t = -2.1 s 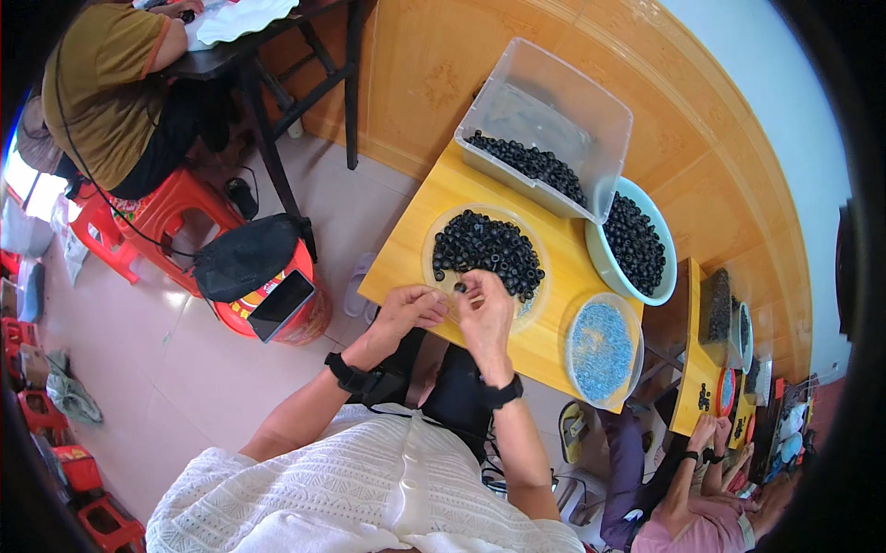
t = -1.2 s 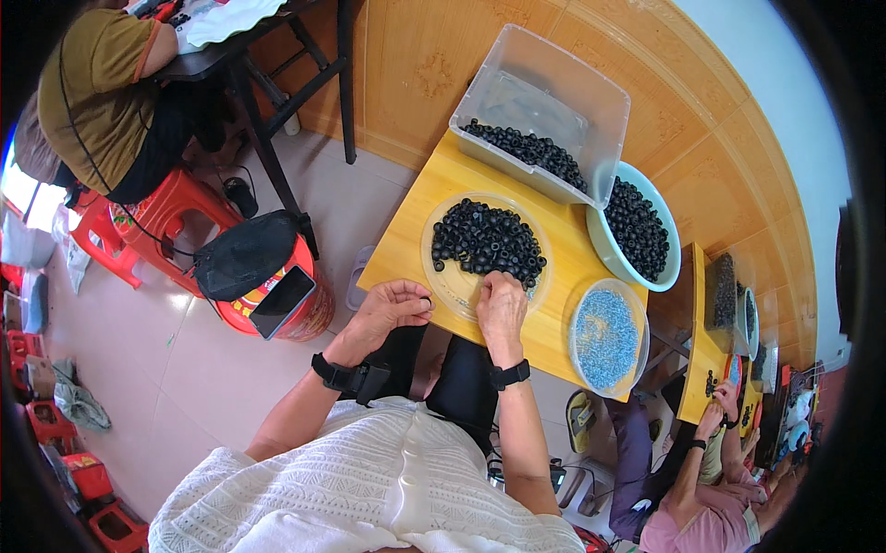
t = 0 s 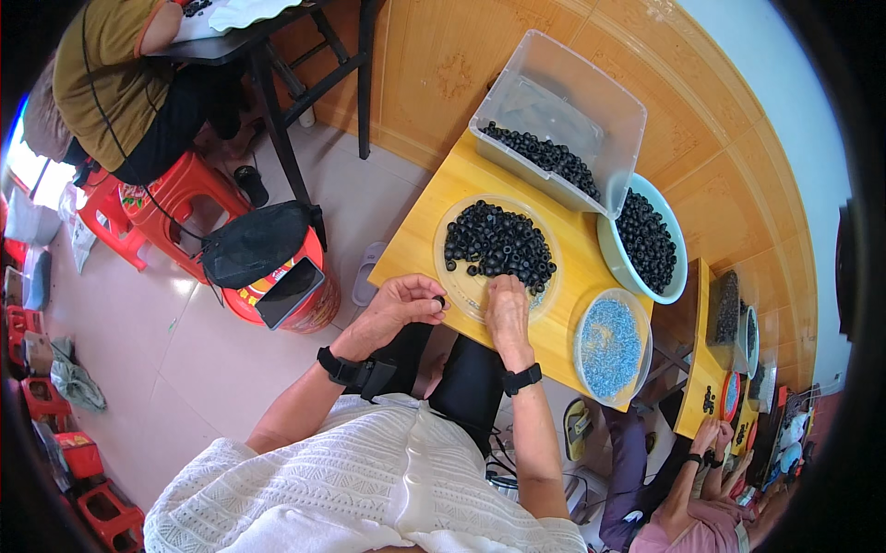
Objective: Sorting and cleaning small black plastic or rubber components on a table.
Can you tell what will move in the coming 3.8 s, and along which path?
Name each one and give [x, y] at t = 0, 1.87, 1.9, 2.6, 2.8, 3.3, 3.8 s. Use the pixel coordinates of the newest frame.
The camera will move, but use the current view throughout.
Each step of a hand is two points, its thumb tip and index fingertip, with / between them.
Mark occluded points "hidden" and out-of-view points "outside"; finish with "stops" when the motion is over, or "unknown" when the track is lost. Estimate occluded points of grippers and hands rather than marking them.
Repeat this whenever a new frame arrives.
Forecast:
small black cap insert: hidden [476, 278] [476, 278] [469, 296] [459, 297] stops
left hand: [437, 303]/[441, 294] [425, 299]/[427, 289] [425, 299]/[427, 289] [442, 300]/[443, 287] [445, 300]/[446, 287] [456, 305]/[455, 292] [457, 302]/[453, 289]
right hand: [497, 294]/[494, 288] [490, 280]/[487, 271] [491, 280]/[488, 271] [473, 299]/[470, 287] [467, 299]/[464, 288] [468, 298]/[466, 291] [468, 295]/[471, 295]

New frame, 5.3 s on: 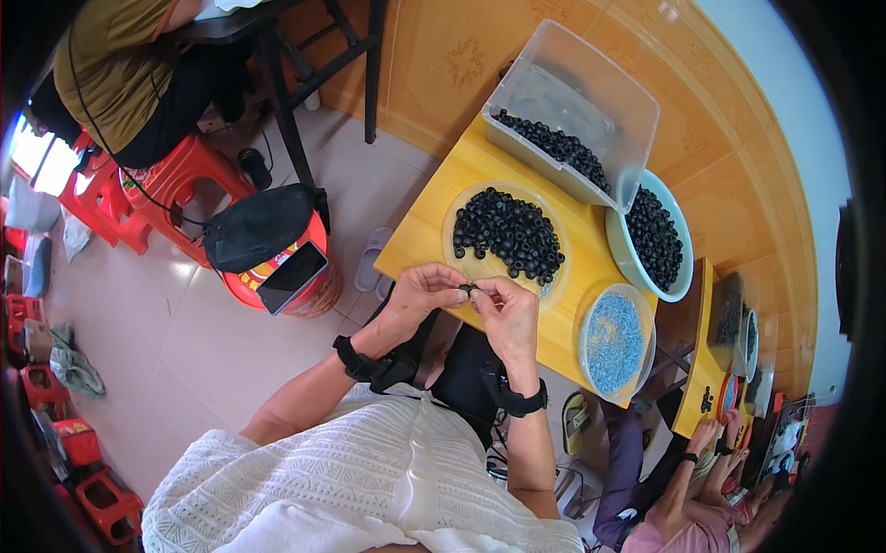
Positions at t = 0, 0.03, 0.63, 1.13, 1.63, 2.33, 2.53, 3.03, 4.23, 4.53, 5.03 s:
left hand: [462, 294]/[462, 282] [461, 295]/[462, 282] [460, 292]/[463, 281] [461, 304]/[464, 291] [462, 298]/[463, 282] [461, 288]/[460, 278] [456, 287]/[452, 279] [461, 282]/[465, 292] [442, 261]/[445, 270] [445, 265]/[446, 271] [445, 268]/[448, 268]
right hand: [476, 293]/[477, 287] [476, 293]/[477, 288] [481, 291]/[479, 288] [482, 302]/[482, 301] [477, 293]/[479, 293] [474, 290]/[475, 284] [459, 295]/[465, 284] [473, 296]/[482, 289] [666, 242]/[680, 230] [542, 281]/[543, 273] [504, 283]/[509, 272]

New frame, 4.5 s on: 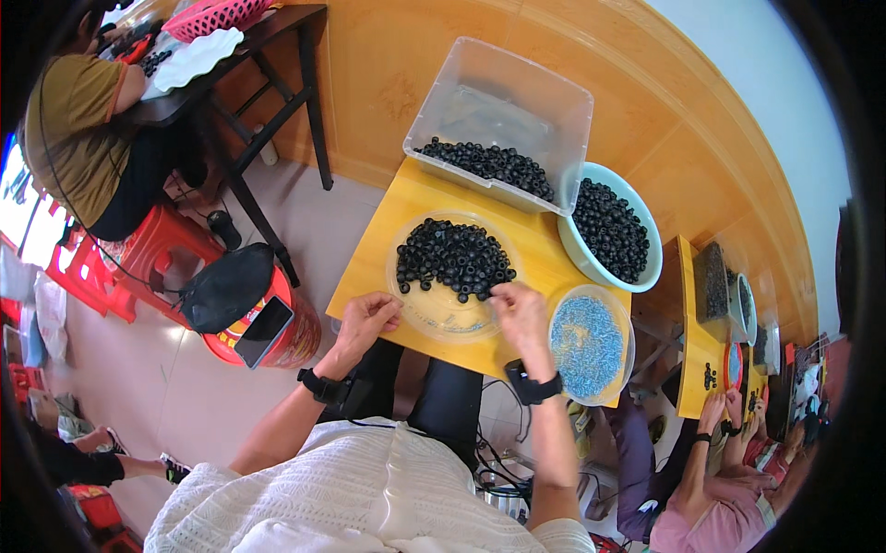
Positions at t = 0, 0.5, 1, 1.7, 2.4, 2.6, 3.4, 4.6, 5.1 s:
small black ring-shaped part: hidden [460, 302] [421, 326] [395, 321] [390, 321] [393, 320] [388, 318] hidden [391, 318]
left hand: [397, 303]/[401, 307] [396, 305]/[401, 305] [418, 333]/[429, 318] [396, 328]/[391, 321] [392, 326]/[387, 320] stops
right hand: [497, 301]/[496, 293] [461, 310]/[464, 298] [434, 328]/[433, 324] [453, 313]/[454, 307] [469, 312]/[465, 305] [458, 300]/[456, 296] [446, 309]/[448, 304] stops

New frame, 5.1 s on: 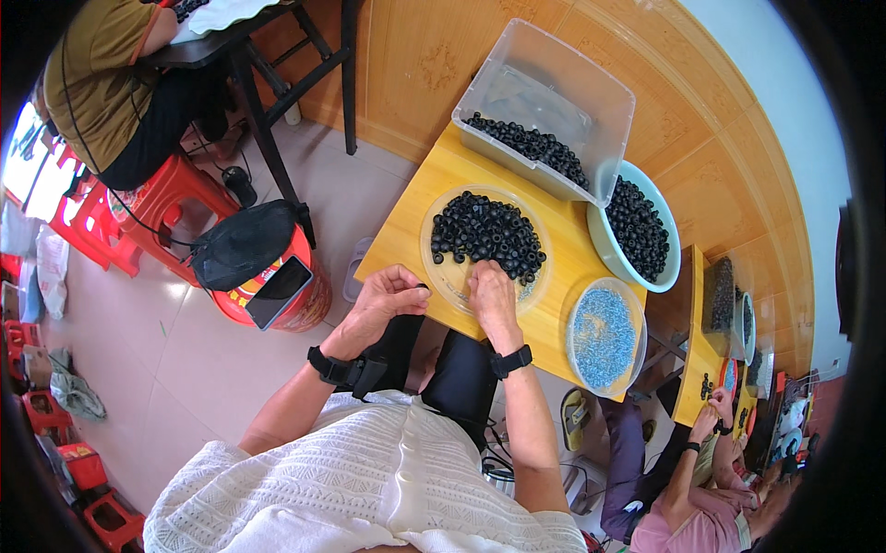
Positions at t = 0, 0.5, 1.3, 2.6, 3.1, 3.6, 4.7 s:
small black ring-shaped part: [422, 286] [429, 287] [438, 300] [429, 287] [435, 291] [436, 296] [442, 295]
small black cap insert: hidden hidden hidden [472, 268] [458, 293] [449, 297] [448, 295]
left hand: [422, 291]/[417, 286] [424, 289]/[427, 280] [434, 301]/[438, 295] [421, 287]/[426, 281] [428, 294]/[431, 282] [431, 299]/[434, 287] [442, 302]/[442, 285]
right hand: [472, 282]/[477, 277] [446, 295]/[442, 289] [449, 303]/[450, 298] [474, 271]/[468, 260] [458, 299]/[454, 287] [454, 300]/[449, 289] [455, 296]/[458, 289]

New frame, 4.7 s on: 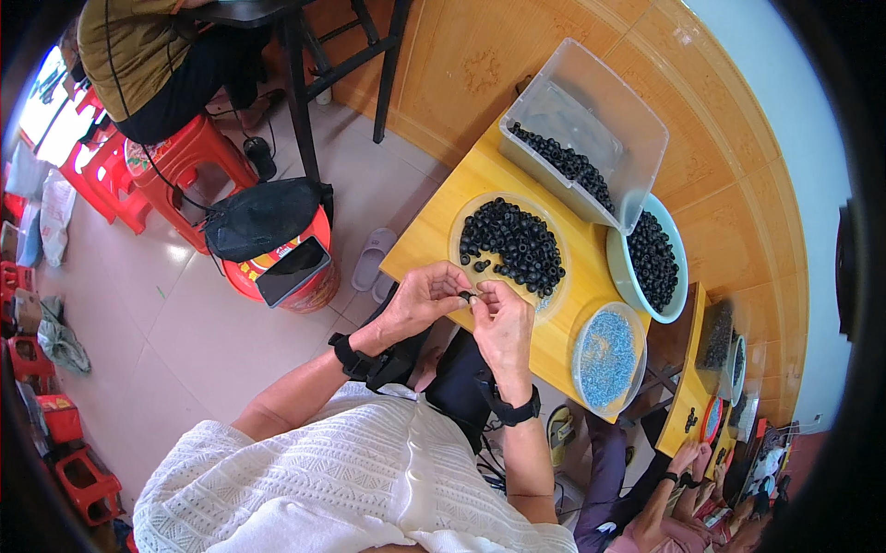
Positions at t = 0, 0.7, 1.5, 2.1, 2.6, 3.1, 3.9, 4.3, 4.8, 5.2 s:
small black ring-shaped part: [465, 296] [467, 288] [478, 312] [589, 277] hidden hidden hidden hidden hidden hidden
small black cap insert: [471, 297] [473, 290] [480, 315] [592, 277] hidden hidden hidden hidden hidden hidden
small black ring-shaped part: hidden hidden hidden hidden [479, 265] [485, 273] [441, 283] stops
left hand: [464, 303]/[467, 287] [466, 294]/[463, 282] [472, 306]/[472, 323] [462, 284]/[466, 296] [442, 276]/[450, 287] [442, 280]/[448, 286] [438, 284]/[443, 278] stops
right hand: [477, 299]/[481, 292] [467, 298]/[477, 288] [477, 316]/[488, 315] [584, 287]/[589, 281] [516, 287]/[517, 276] [480, 280]/[486, 270] [492, 295]/[487, 284] [490, 291]/[483, 287] [503, 284]/[502, 279] [491, 274]/[497, 275]

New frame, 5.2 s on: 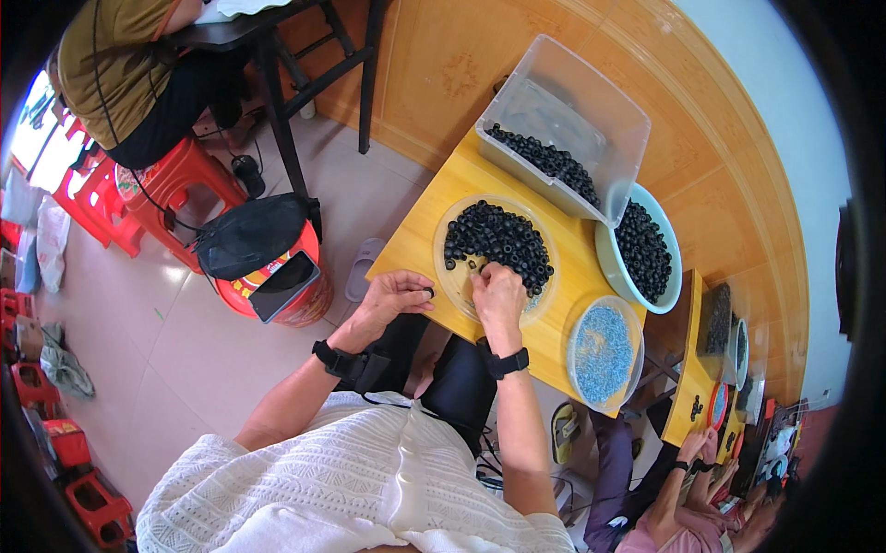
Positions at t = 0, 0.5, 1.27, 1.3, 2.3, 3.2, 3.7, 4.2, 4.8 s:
small black ring-shaped part: [429, 292] [426, 291] [425, 289] [425, 289] [439, 302] [438, 292] [444, 295] [444, 299] [448, 303]
left hand: [426, 293]/[431, 286] [422, 294]/[428, 285] [422, 292]/[428, 285] [422, 292]/[428, 285] [442, 289]/[453, 293] [430, 286]/[445, 284] [435, 294]/[444, 287] [438, 299]/[446, 293] [440, 304]/[450, 298]
right hand: [480, 277]/[485, 277] [482, 282]/[485, 274] [491, 284]/[489, 275] [491, 284]/[489, 275] [449, 298]/[451, 284] [460, 301]/[462, 294] [457, 304]/[456, 292] [456, 310]/[455, 306] [452, 312]/[454, 309]

